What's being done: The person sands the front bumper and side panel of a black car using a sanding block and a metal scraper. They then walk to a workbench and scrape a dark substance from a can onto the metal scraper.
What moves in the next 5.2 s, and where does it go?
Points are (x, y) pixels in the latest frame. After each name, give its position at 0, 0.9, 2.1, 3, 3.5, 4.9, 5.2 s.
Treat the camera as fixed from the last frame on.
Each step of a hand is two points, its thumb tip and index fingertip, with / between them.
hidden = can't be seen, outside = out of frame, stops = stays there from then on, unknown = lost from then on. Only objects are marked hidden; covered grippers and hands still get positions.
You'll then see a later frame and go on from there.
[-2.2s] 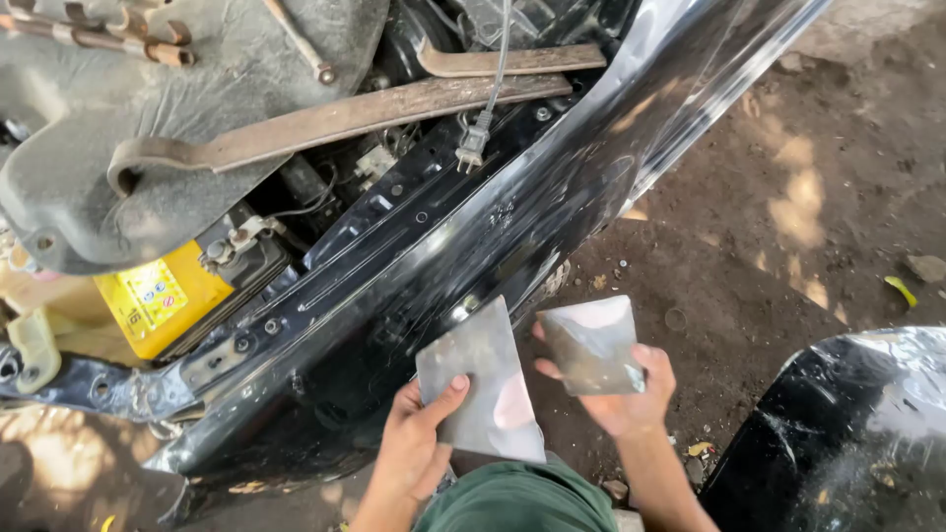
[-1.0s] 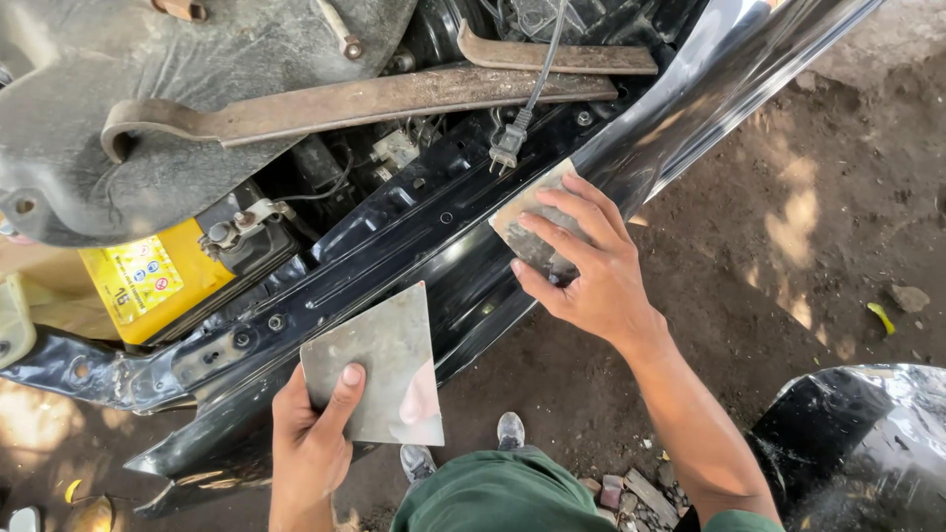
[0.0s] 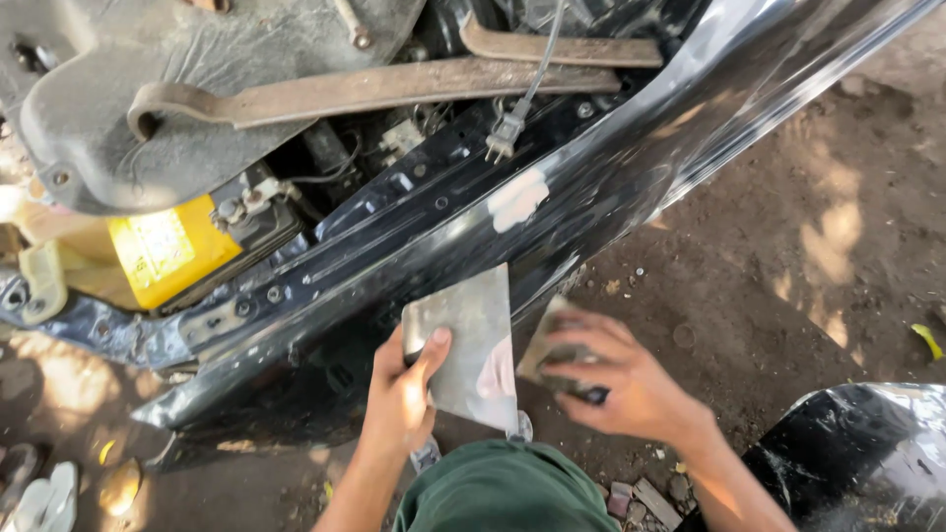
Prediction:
large metal scraper plate: (464, 346) (449, 373) (460, 335) (406, 382) (422, 366) (467, 364) (462, 361)
small metal scraper: (565, 350) (542, 219) (560, 359) (510, 255) (544, 302) (574, 196) (571, 230)
left hand: (430, 331)/(440, 315) (432, 373)/(438, 349) (443, 327)/(443, 327) (387, 375)/(399, 363) (411, 363)/(418, 350) (454, 357)/(454, 344) (450, 353)/(450, 338)
right hand: (561, 406)/(549, 373) (515, 256)/(519, 222) (567, 411)/(542, 387) (486, 281)/(486, 250) (520, 338)/(523, 304) (543, 232)/(556, 193) (544, 255)/(557, 224)

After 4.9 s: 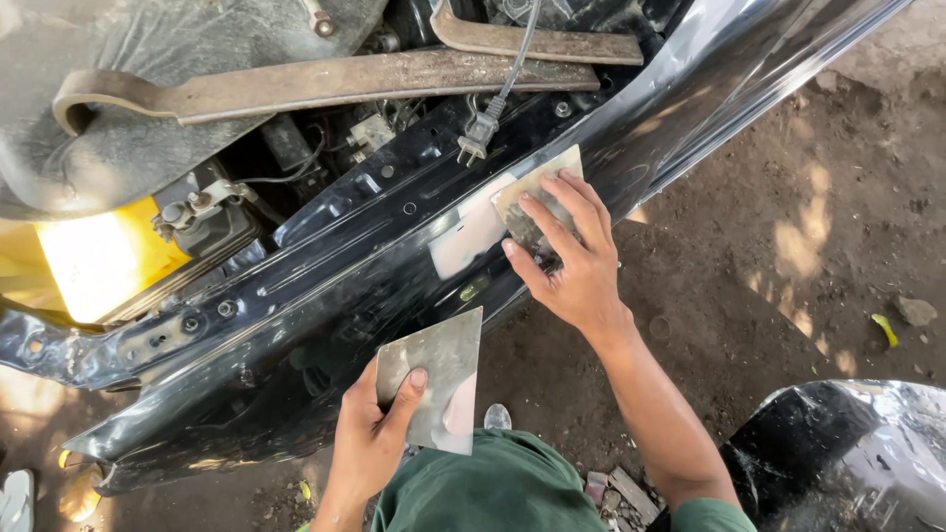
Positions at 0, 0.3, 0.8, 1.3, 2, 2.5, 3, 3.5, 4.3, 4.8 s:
large metal scraper plate: (433, 378) (428, 376) (446, 350) (431, 361) (393, 398) (390, 392) (399, 371) (390, 391) (380, 392) (427, 371)
small metal scraper: (544, 205) (542, 238) (511, 392) (515, 391) (521, 232) (513, 250) (503, 336) (499, 262) (491, 306) (534, 357)
left hand: (419, 373)/(420, 356) (414, 368)/(415, 351) (427, 347)/(429, 330) (419, 350)/(420, 327) (379, 388)/(386, 371) (374, 382)/(384, 365) (385, 374)/(388, 350) (367, 384)/(379, 367) (362, 388)/(372, 370) (396, 363)/(409, 344)
right hand: (513, 241)/(524, 203) (515, 262)/(528, 231) (513, 460)/(503, 421) (525, 442)/(494, 427) (490, 269)/(499, 231) (483, 275)/(496, 243) (486, 392)/(489, 352) (476, 298)/(474, 267) (471, 337)/(472, 308) (529, 405)/(515, 381)

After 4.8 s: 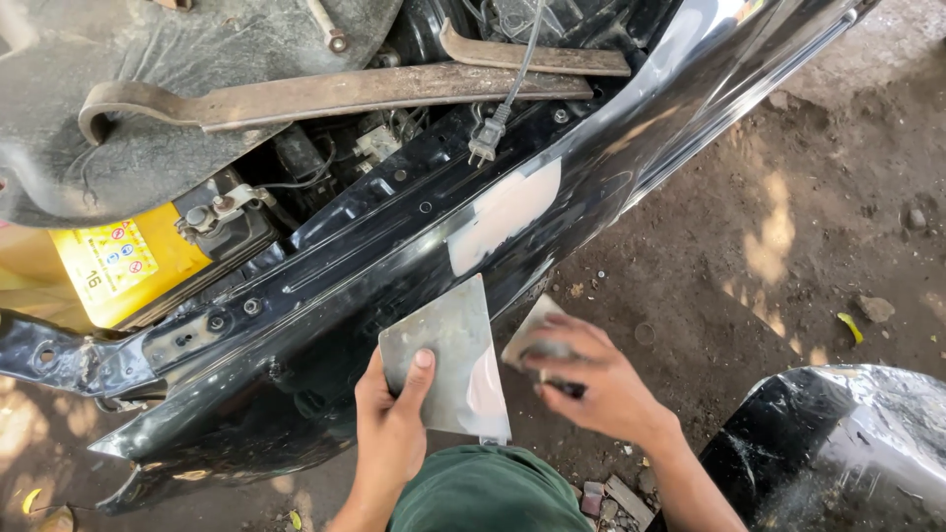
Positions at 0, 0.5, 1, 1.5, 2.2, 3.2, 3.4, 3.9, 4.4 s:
large metal scraper plate: (446, 359) (454, 363) (442, 366) (491, 346) (558, 293) (516, 331) (514, 332) (531, 293) (578, 231)
small metal scraper: (544, 344) (552, 210) (528, 257) (580, 346) (622, 338) (639, 120) (635, 112) (665, 239) (701, 238)
left hand: (417, 352)/(427, 335) (439, 357)/(441, 346) (429, 358)/(429, 345) (461, 329)/(469, 313) (544, 289)/(532, 265) (503, 321)/(509, 309) (504, 320)/(510, 311) (519, 290)/(527, 279) (566, 222)/(564, 221)
right hand: (541, 391)/(528, 367) (525, 246)/(540, 205) (506, 284)/(511, 255) (574, 405)/(561, 368) (621, 393)/(615, 357) (623, 168)/(615, 124) (619, 157)/(610, 116) (649, 283)/(641, 246) (704, 283)/(683, 255)

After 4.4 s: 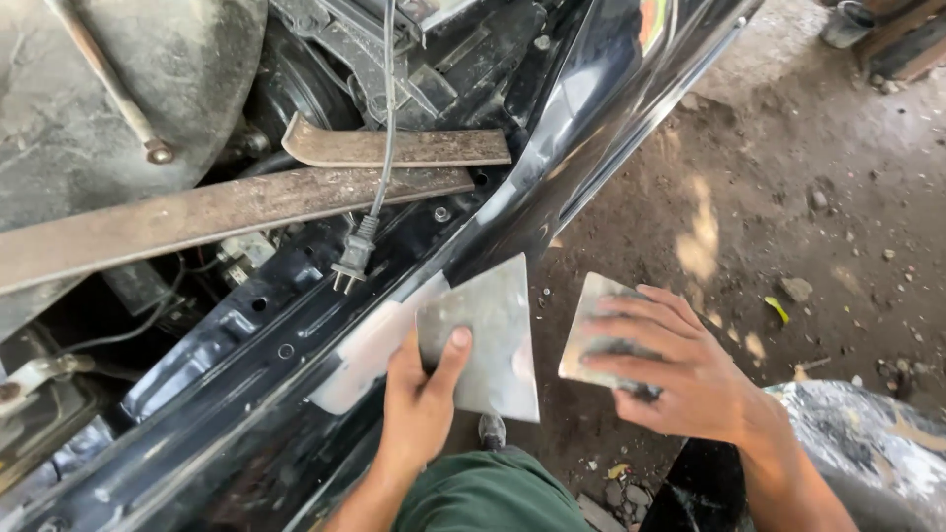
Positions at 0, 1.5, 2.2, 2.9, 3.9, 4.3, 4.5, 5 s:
large metal scraper plate: (479, 338) (505, 357) (514, 304) (510, 359) (512, 341) (516, 328) (501, 313) (501, 363)
small metal scraper: (609, 337) (585, 180) (625, 317) (574, 145) (607, 215) (609, 324) (617, 300) (573, 224)
left hand: (462, 334)/(465, 324) (495, 354)/(493, 339) (504, 300)/(498, 284) (500, 354)/(495, 337) (505, 341)/(501, 325) (487, 325)/(490, 308) (486, 311)/(478, 298) (483, 366)/(477, 348)
right hand: (619, 385)/(591, 361) (573, 233)/(563, 197) (639, 359)/(615, 346) (578, 201)/(556, 161) (598, 261)/(587, 225) (606, 375)/(589, 348) (625, 346)/(602, 328) (570, 281)/(554, 243)

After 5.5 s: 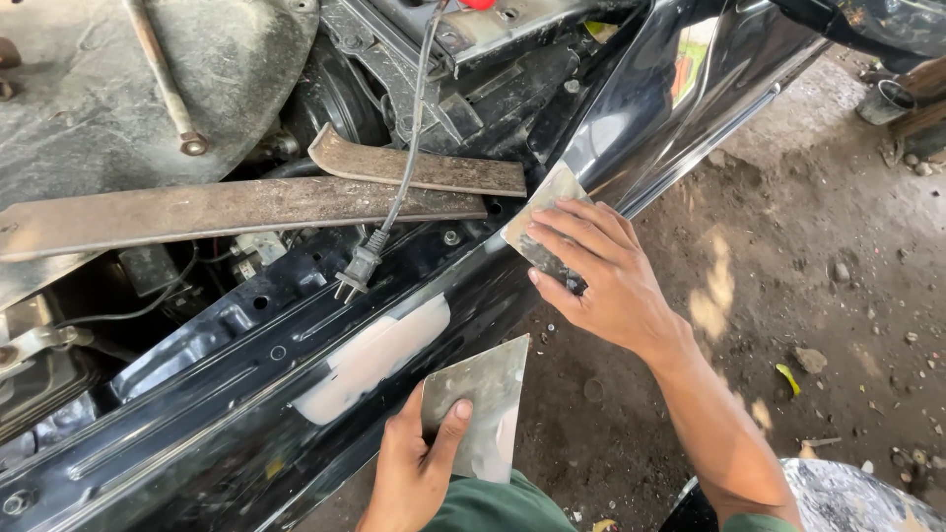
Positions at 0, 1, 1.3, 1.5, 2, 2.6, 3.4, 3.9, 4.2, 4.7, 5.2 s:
large metal scraper plate: (476, 406) (476, 405) (474, 403) (473, 402) (483, 364) (489, 393) (484, 378) (490, 391) (483, 400) (477, 405) (495, 375)
small metal scraper: (553, 226) (563, 218) (553, 222) (556, 237) (570, 375) (573, 213) (586, 291) (573, 281) (556, 231) (547, 269) (590, 385)
left hand: (466, 403)/(464, 379) (467, 401)/(462, 375) (464, 399)/(460, 378) (462, 398)/(458, 373) (470, 370)/(468, 352) (477, 389)/(477, 370) (472, 377)/(469, 361) (469, 388)/(469, 367) (467, 396)/(468, 382) (462, 398)/(463, 383) (472, 364)/(475, 346)
right hand: (536, 275)/(532, 229) (550, 269)/(548, 223) (538, 272)/(537, 230) (533, 283)/(537, 247) (571, 426)/(562, 391) (561, 262)/(561, 211) (569, 333)/(570, 292) (553, 324)/(557, 288) (535, 280)/(540, 242) (523, 300)/(533, 270) (580, 448)/(567, 415)

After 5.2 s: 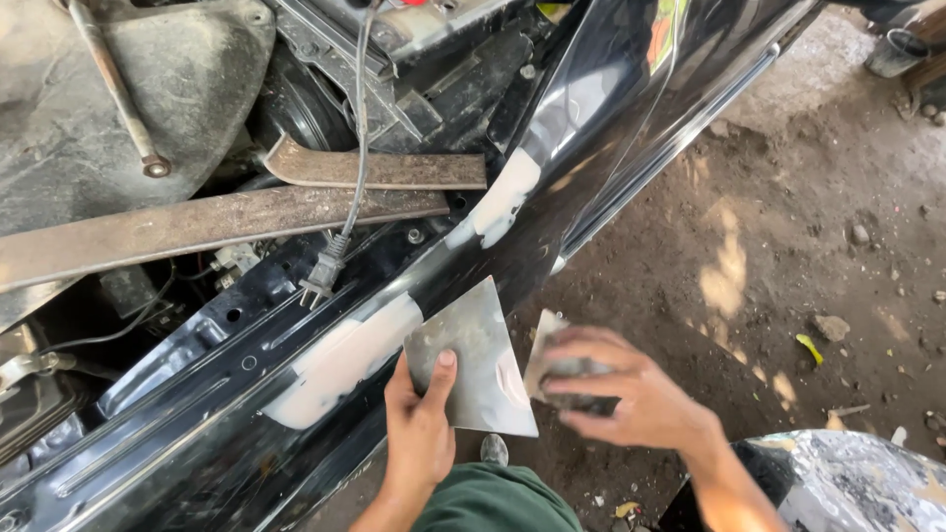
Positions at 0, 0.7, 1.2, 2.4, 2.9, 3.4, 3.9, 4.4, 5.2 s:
large metal scraper plate: (471, 362) (468, 374) (468, 368) (473, 350) (573, 348) (523, 396) (484, 480) outside outside
small metal scraper: (566, 365) (553, 237) (534, 229) (556, 373) (593, 398) (576, 471) (594, 433) (481, 435) outside
left hand: (446, 353)/(452, 335) (454, 369)/(449, 352) (457, 361)/(451, 345) (467, 352)/(458, 336) (562, 371)/(562, 338) (512, 395)/(511, 383) (462, 454)/(477, 449) outside/(482, 523) outside
right hand: (560, 428)/(543, 397) (533, 280)/(533, 245) (509, 259)/(520, 227) (567, 428)/(550, 395) (575, 439)/(569, 399) (558, 516)/(553, 477) (595, 465)/(603, 423) (577, 409)/(515, 367) (280, 500)/(359, 451)

